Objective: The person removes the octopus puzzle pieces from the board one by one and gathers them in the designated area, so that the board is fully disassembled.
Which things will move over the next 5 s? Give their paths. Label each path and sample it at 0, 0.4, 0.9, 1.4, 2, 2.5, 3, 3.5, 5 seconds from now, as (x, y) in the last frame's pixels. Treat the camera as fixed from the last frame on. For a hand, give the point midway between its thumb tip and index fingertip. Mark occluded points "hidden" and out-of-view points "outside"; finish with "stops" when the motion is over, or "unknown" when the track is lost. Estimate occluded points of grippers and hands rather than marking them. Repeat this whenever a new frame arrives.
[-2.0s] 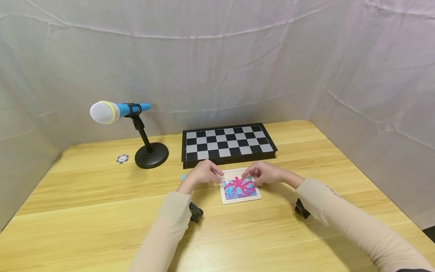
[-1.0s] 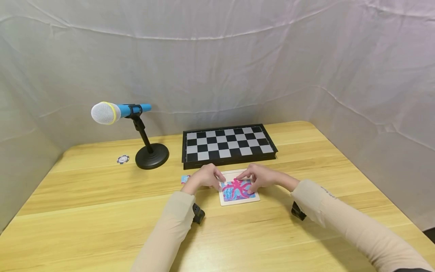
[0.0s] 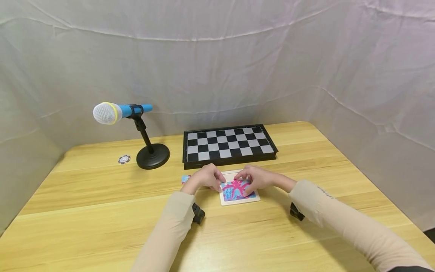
blue puzzle piece with pink tentacle: (227, 187) (229, 187) (229, 187) (229, 186) (230, 184) (229, 184) (229, 184) (225, 183) (195, 182)
left hand: (224, 187) (226, 187) (226, 187) (226, 186) (226, 184) (226, 184) (227, 182) (221, 180) (192, 179)

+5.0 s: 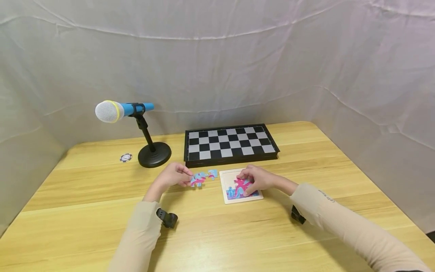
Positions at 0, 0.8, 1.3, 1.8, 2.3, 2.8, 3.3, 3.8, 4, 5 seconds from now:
blue puzzle piece with pink tentacle: (196, 181) (189, 190) stops
left hand: (193, 178) (185, 186) (185, 186) (187, 181) (198, 176) (217, 173) (234, 174) (238, 179) stops

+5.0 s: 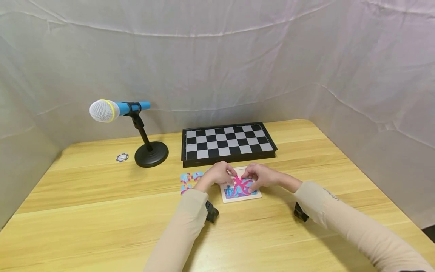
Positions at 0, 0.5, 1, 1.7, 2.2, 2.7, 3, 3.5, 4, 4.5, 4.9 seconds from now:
pink octopus body puzzle piece: (239, 182) (238, 182) (238, 181) (238, 180) (235, 179) (226, 180) (219, 180) (208, 182) (200, 184) (198, 186) (198, 187)
left hand: (236, 180) (236, 179) (235, 177) (237, 176) (234, 175) (226, 174) (218, 174) (208, 175) (200, 177) (198, 180) (198, 181)

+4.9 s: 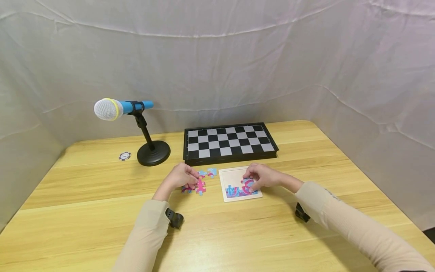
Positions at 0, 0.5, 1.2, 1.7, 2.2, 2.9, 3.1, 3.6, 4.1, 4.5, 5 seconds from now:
left hand: (199, 180) (201, 177) (213, 176) (224, 175) (233, 176) (243, 178) (244, 179) stops

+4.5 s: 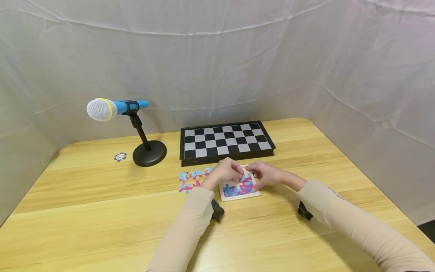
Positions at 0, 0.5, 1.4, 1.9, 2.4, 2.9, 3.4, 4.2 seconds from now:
blue puzzle piece with pink arc: (247, 179) (246, 179) (238, 178) (228, 177) (219, 178) (212, 181) stops
left hand: (243, 176) (244, 176) (236, 174) (225, 174) (217, 174) (210, 177) (210, 180) (213, 177)

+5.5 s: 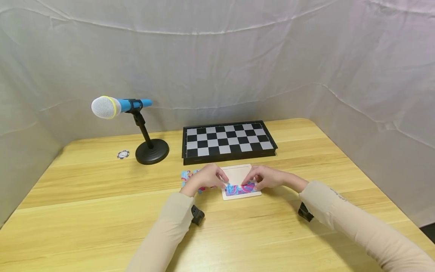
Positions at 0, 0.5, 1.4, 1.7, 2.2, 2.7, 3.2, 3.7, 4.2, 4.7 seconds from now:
blue and purple corner puzzle piece: (230, 190) (230, 190) (231, 190) (230, 190) (231, 189) (229, 188) (220, 187) (209, 187) (197, 188) (188, 192)
left hand: (228, 185) (228, 186) (229, 185) (229, 184) (230, 183) (228, 181) (219, 180) (207, 180) (195, 182) (187, 185)

